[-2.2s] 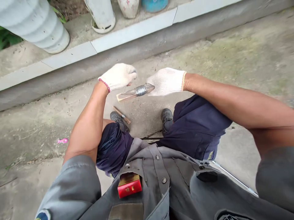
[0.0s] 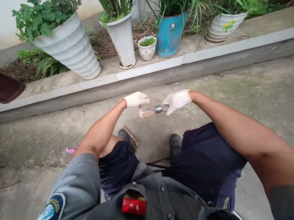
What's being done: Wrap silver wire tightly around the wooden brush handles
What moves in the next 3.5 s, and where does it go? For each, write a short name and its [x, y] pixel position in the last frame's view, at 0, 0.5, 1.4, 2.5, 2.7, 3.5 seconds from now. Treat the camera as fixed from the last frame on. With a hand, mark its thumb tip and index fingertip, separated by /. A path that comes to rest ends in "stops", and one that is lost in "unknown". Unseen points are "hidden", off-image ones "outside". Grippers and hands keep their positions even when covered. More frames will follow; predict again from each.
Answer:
wooden stick with thick silver wire coil: [161, 109] [166, 97] [164, 84] [164, 102] [161, 111] [166, 106]
wooden stick with thin wire band: [131, 136] [134, 131] [135, 133] [134, 135] stops
left hand: [149, 103]/[145, 105] [151, 102]/[151, 105] [153, 105]/[152, 108] [148, 105]/[146, 110] [147, 105]/[145, 109] [149, 105]/[148, 109]
right hand: [168, 116]/[169, 112] [175, 103]/[176, 100] [169, 92]/[173, 91] [169, 105]/[174, 103] [171, 116]/[174, 112] [176, 108]/[177, 106]

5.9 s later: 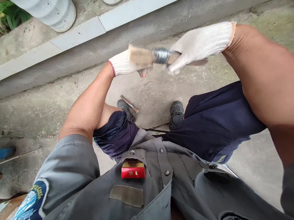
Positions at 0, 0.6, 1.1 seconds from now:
wooden stick with thick silver wire coil: [164, 56] [168, 66] [162, 44]
right hand: [170, 73]/[175, 67] [179, 70]/[184, 66] [167, 64]/[173, 61]

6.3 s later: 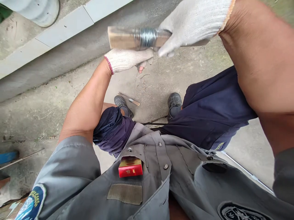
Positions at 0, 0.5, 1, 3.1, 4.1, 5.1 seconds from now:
wooden stick with thick silver wire coil: [153, 36] [153, 42] [152, 43] [144, 29] [146, 39] [143, 32]
left hand: [156, 57]/[149, 66] [151, 64]/[146, 72] [147, 63]/[140, 72] [149, 53]/[147, 64] [148, 58]/[144, 68] [150, 53]/[146, 65]

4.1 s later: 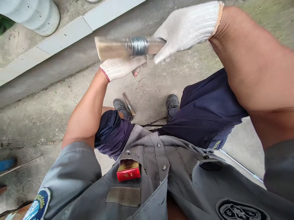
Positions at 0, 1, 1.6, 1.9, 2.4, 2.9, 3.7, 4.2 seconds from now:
wooden stick with thick silver wire coil: [142, 46] [139, 40] [143, 38] [146, 37] [149, 36] [151, 68] [149, 50] [147, 61]
wooden stick with thin wire band: [129, 105] [130, 102] [128, 101] [128, 101] [126, 102] [130, 101] [135, 99] [132, 97]
left hand: [144, 63]/[141, 73] [145, 59]/[142, 70] [139, 60]/[135, 72] stops

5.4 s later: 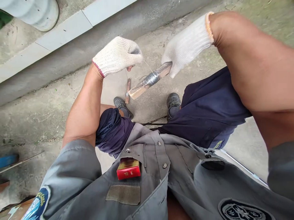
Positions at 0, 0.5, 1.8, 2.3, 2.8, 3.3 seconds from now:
wooden stick with thick silver wire coil: [153, 78] [147, 5] [157, 37] [145, 43] [153, 21] [148, 56]
wooden stick with thin wire band: [128, 91] [129, 91] [121, 91] [122, 91] [122, 94] [121, 95]
left hand: [140, 60]/[137, 67] [143, 53]/[142, 66] [142, 56]/[139, 66] [142, 54]/[137, 64] [146, 58]/[141, 69] [152, 51]/[134, 64]
right hand: [163, 75]/[172, 70] [164, 34]/[173, 30] [176, 42]/[182, 36] [158, 61]/[166, 54] [174, 35]/[180, 27] [161, 65]/[169, 58]

